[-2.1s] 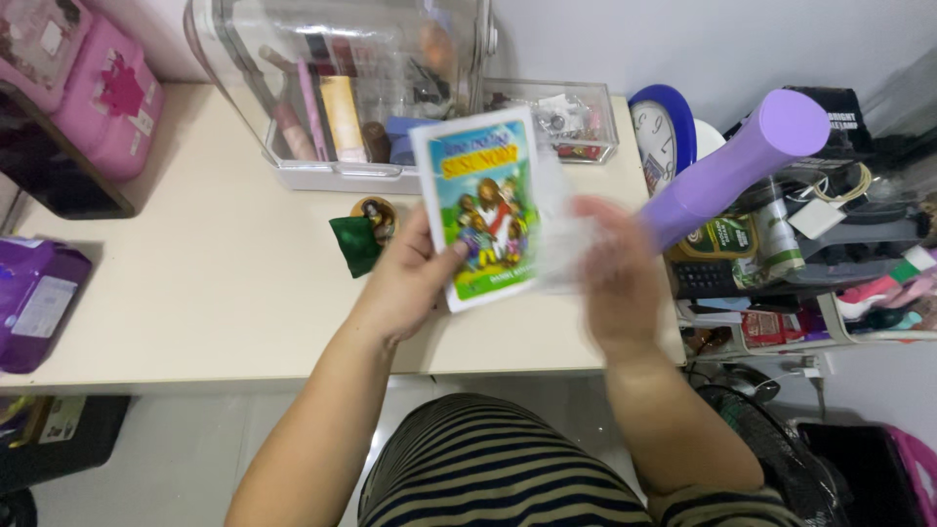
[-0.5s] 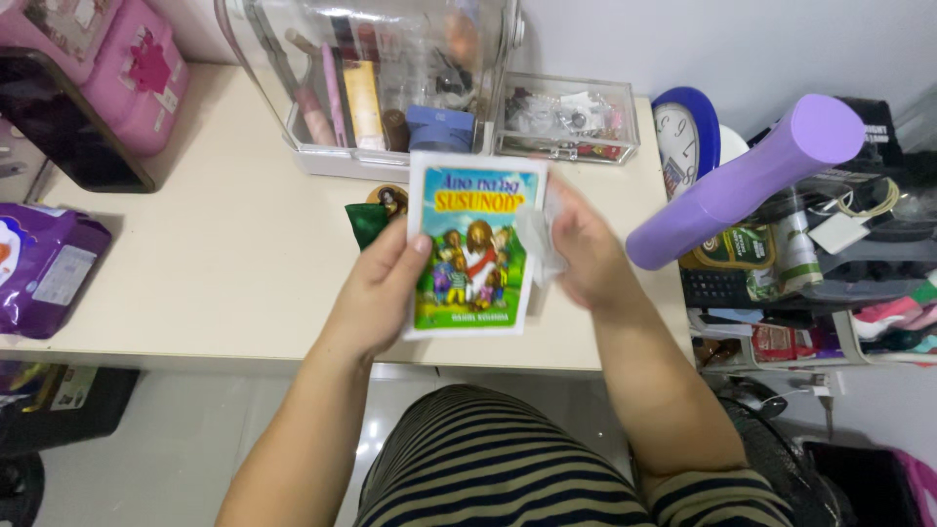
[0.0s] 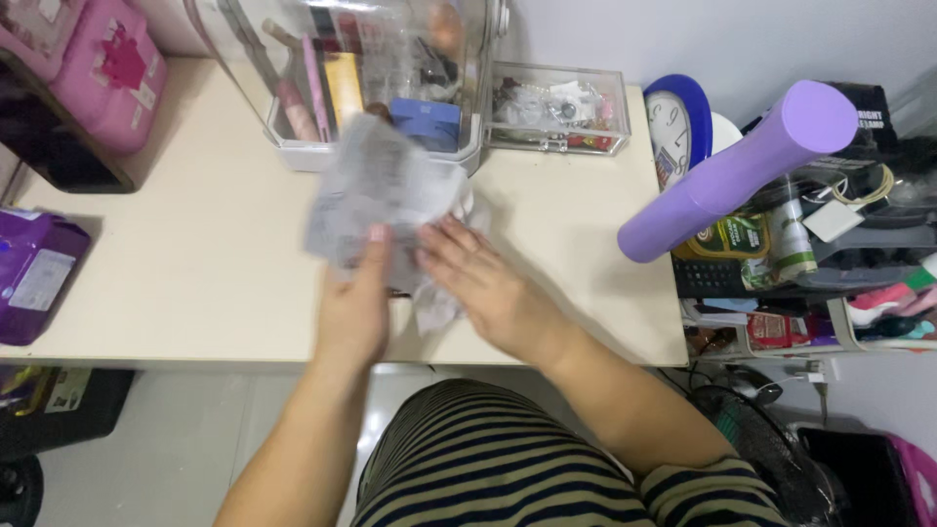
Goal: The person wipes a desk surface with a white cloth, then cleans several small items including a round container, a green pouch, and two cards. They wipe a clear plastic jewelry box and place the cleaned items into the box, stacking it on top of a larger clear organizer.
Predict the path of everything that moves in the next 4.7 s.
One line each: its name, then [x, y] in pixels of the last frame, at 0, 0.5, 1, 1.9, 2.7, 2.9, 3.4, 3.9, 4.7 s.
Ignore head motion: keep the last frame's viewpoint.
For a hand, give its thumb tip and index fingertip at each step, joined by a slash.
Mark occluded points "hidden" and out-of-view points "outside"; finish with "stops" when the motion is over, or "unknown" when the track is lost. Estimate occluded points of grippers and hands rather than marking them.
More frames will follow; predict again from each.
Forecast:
colorful illustrated booklet: [378, 202] [305, 239] [303, 247] stops
white wiping cloth: [442, 285] [540, 199] [533, 177] [654, 290] [626, 167] [654, 177] [594, 186] [600, 196] [609, 205]
clear plastic jewelry box: [556, 108] [556, 108] [556, 108] [578, 170] [584, 229] [580, 246] [562, 265] [572, 260] [576, 253]
purple spray bottle: [732, 176] [732, 176] [732, 176] [732, 176] [669, 82] [652, 107] stops
left hand: [378, 233]/[386, 212] [333, 267]/[302, 205] [367, 260]/[335, 205] [526, 231]/[539, 141] [567, 315]/[531, 217] [542, 347]/[507, 235] [535, 344]/[482, 233] [530, 338]/[482, 228] [540, 339]/[487, 228]
right hand: [467, 279]/[436, 252] [557, 161]/[556, 162] [564, 151]/[555, 155] [646, 258]/[686, 235] [622, 135]/[652, 98] [649, 157]/[670, 129] [574, 233]/[582, 188] [562, 271]/[559, 239] [616, 209]/[612, 193]

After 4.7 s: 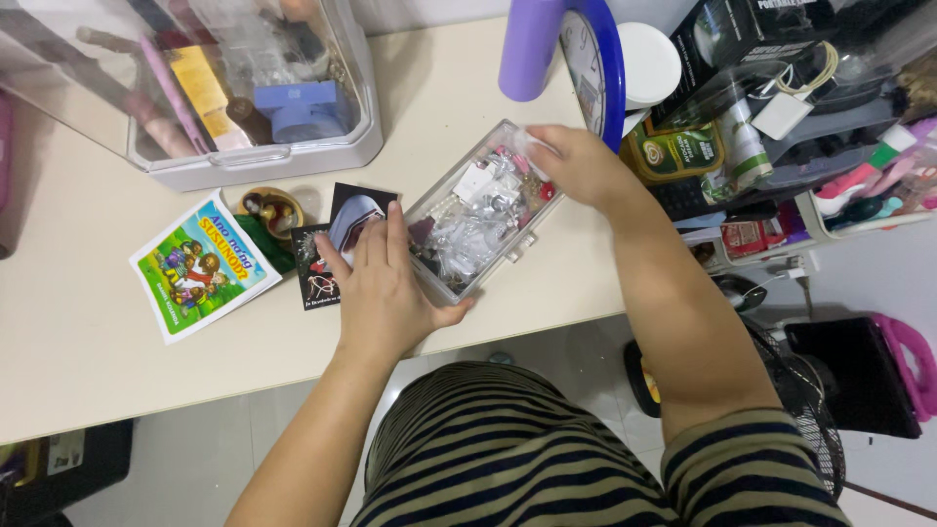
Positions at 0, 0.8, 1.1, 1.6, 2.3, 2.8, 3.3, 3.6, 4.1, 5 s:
white wiping cloth: [527, 146] hidden hidden [456, 182] [453, 162] [463, 150] [457, 186] [445, 251] [412, 251] [470, 226]
clear plastic jewelry box: [480, 212] [489, 215] [500, 198] [490, 226] [497, 224] [508, 228] [512, 225] [502, 229] [493, 224] [498, 220]
card of Mary in a blue veil: [359, 218] [359, 218] [353, 203] [344, 197] stops
left hand: [473, 307]/[386, 203] [474, 314]/[383, 203] [456, 292]/[369, 206] [455, 275]/[393, 207] [463, 271]/[409, 205] [456, 206]/[453, 141] [450, 199]/[443, 145] [447, 263]/[425, 218] [417, 269]/[393, 240] [451, 269]/[472, 234]
right hand: [533, 150]/[529, 133] [430, 213]/[433, 213] [500, 141]/[508, 149] [457, 180]/[470, 178] [458, 173]/[461, 158] [497, 132]/[466, 124] [529, 257]/[536, 193] [527, 260]/[534, 193] [528, 256]/[538, 190] [534, 244]/[535, 187]

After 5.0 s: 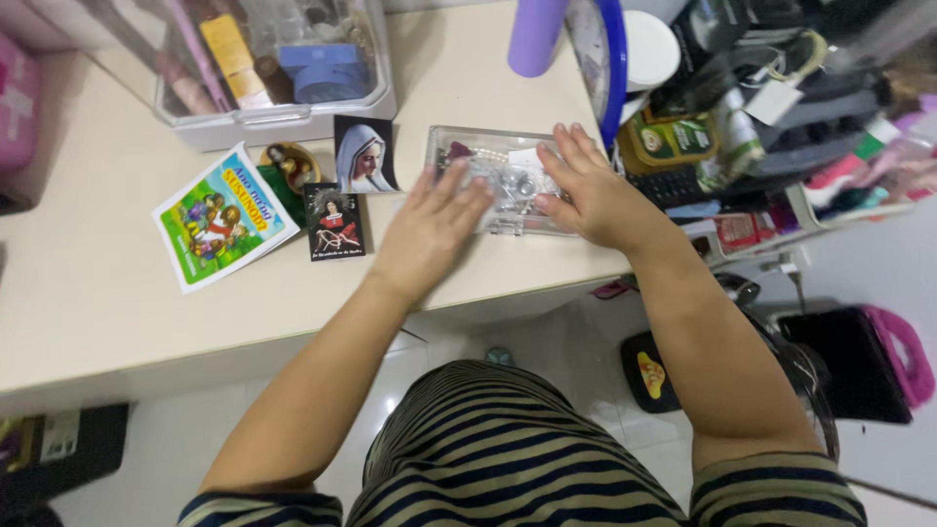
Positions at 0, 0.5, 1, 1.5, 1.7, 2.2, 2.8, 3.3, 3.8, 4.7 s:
white wiping cloth: [480, 183] [483, 154] [490, 199] [533, 158] [551, 140] [582, 141] [545, 212] [613, 213] [590, 247] [591, 224]
left hand: [462, 225]/[482, 190] [497, 166]/[472, 111] [464, 139]/[449, 111] [477, 148]/[456, 114] [479, 145]/[452, 110] [482, 142]/[448, 106] [481, 145]/[444, 109] [492, 144]/[449, 106] stops
right hand: [541, 204]/[543, 151] [500, 199]/[492, 138] [495, 220]/[487, 191] [579, 176]/[581, 169] [549, 147]/[543, 133] [579, 159]/[569, 146] [559, 227]/[543, 207] [600, 215]/[608, 195] [584, 262]/[594, 208] [583, 225]/[600, 212]

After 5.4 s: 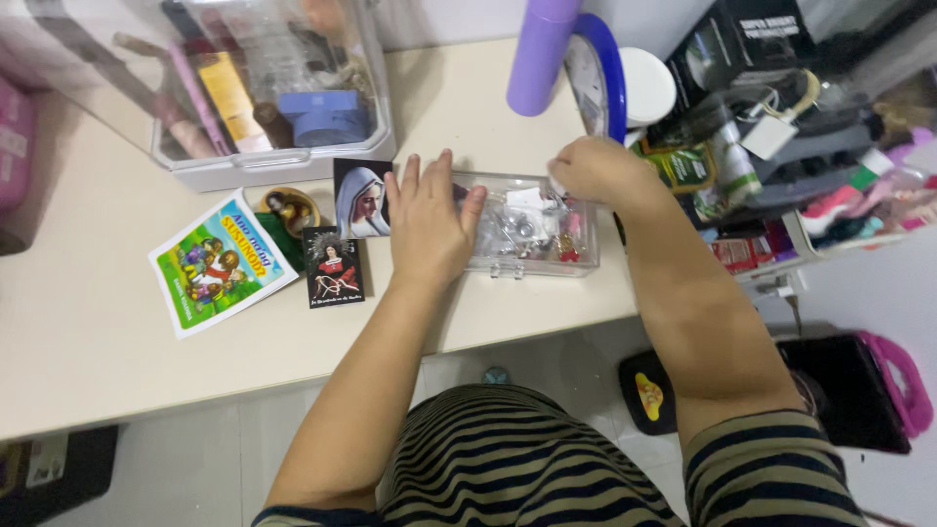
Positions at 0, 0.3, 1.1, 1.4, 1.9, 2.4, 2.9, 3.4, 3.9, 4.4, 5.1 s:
white wiping cloth: [558, 181] [475, 176] [470, 170] [585, 187] [608, 256] [608, 291] [539, 244] [465, 194] [425, 183] [463, 264] [531, 268]
clear plastic jewelry box: [521, 225] [514, 224] [515, 232] [526, 232] [521, 234] [517, 233] [510, 242] [518, 241] [514, 228] [515, 230] [511, 238]
left hand: [480, 189]/[444, 152] [478, 185]/[436, 148] [480, 190]/[432, 149] [470, 186]/[433, 152] [455, 192]/[435, 154] [452, 191]/[429, 155] [558, 333]/[574, 285] [449, 196]/[452, 184] [405, 192]/[408, 167] [467, 297]/[469, 276] [521, 309]/[530, 279]
right hand: [550, 169]/[556, 173] [476, 170]/[478, 174] [475, 184]/[469, 177] [571, 197]/[577, 189] [586, 258]/[611, 259] [608, 287]/[615, 297] [595, 275]/[575, 268] [593, 229]/[595, 202] [593, 214]/[593, 180] [599, 209]/[593, 175] [586, 212]/[579, 174]

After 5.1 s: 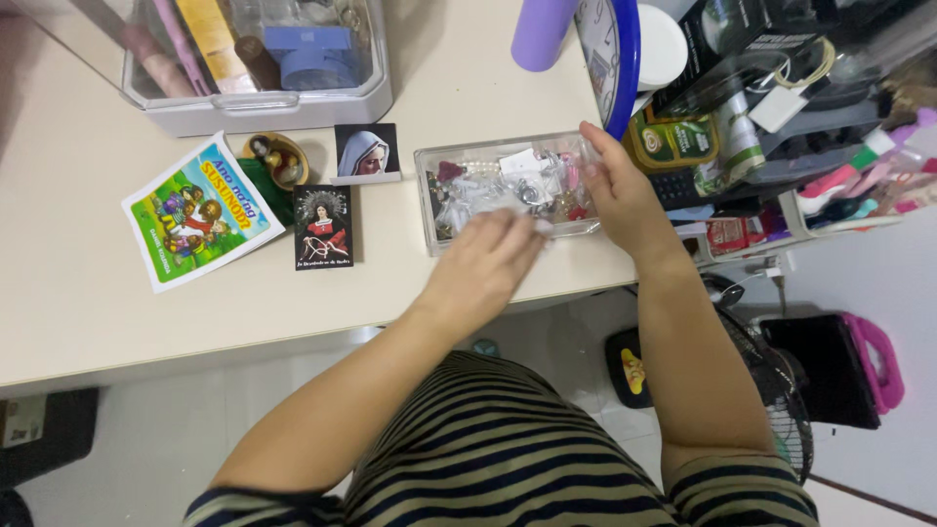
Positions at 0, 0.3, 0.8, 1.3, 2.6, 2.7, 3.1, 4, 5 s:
white wiping cloth: [527, 222] [468, 233] [567, 212] [483, 158] [503, 109] [538, 117] [548, 131] hidden [565, 97]
clear plastic jewelry box: [508, 192] [510, 192] [511, 191] [508, 182] [518, 176] [518, 176] [501, 183] [491, 181] [520, 170]
left hand: [514, 265]/[525, 234] [461, 272]/[474, 245] [555, 249]/[560, 230] [470, 184]/[477, 158] [495, 151]/[486, 112] [533, 167]/[523, 129] [467, 230]/[436, 163] [465, 226]/[406, 152] [440, 256]/[357, 155]
right hand: [587, 170]/[583, 130] [587, 172]/[586, 128] [592, 174]/[588, 134] [582, 168]/[576, 126] [556, 179]/[570, 112] [571, 153]/[572, 99] [578, 148]/[562, 132] [442, 118]/[464, 132] [582, 99]/[568, 89]

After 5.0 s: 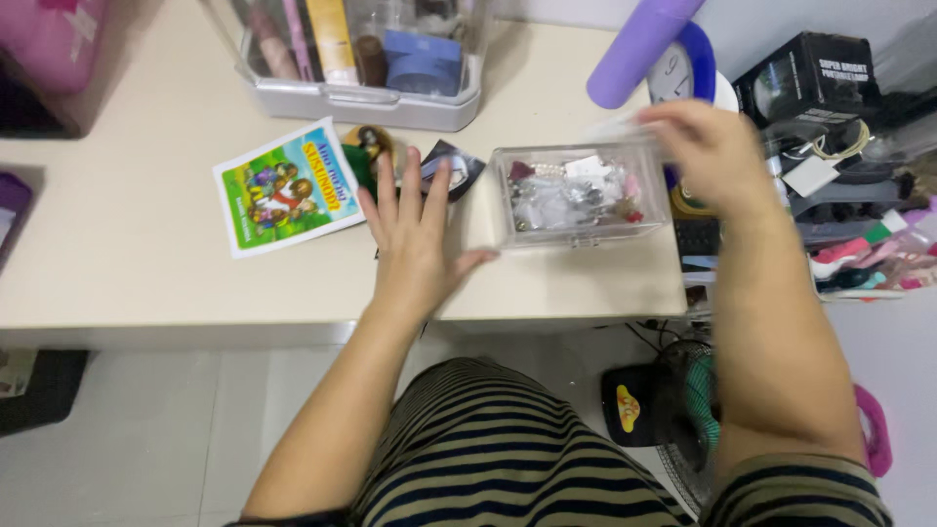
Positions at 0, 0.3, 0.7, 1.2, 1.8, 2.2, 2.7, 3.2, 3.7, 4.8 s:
white wiping cloth: [632, 132] [646, 169] [633, 214] [667, 208] [626, 242] [607, 238] [572, 164] [539, 92] [496, 144] [632, 33]
clear plastic jewelry box: [580, 192] [575, 186] [560, 182] [581, 205] [538, 218] [508, 229] [506, 237] [506, 242] stops
purple spray bottle: [641, 48] [641, 48] [641, 48] [641, 48] [641, 48] [641, 48] [641, 48] [641, 48] [641, 48] outside
left hand: [496, 263]/[444, 159] [508, 258]/[541, 139] [493, 241]/[531, 136] [527, 259]/[551, 153] [510, 294]/[504, 173] [486, 297]/[487, 184] [478, 298]/[481, 185] [506, 327]/[480, 227] [466, 317]/[447, 242] outside
right hand: [650, 135]/[636, 125] [678, 154]/[635, 150] [628, 232]/[638, 190] [676, 224]/[667, 196] [646, 223]/[622, 195] [608, 217]/[589, 208] [606, 202]/[593, 193] [541, 135]/[537, 105] [563, 150]/[508, 150] [630, 61]/[634, 50]

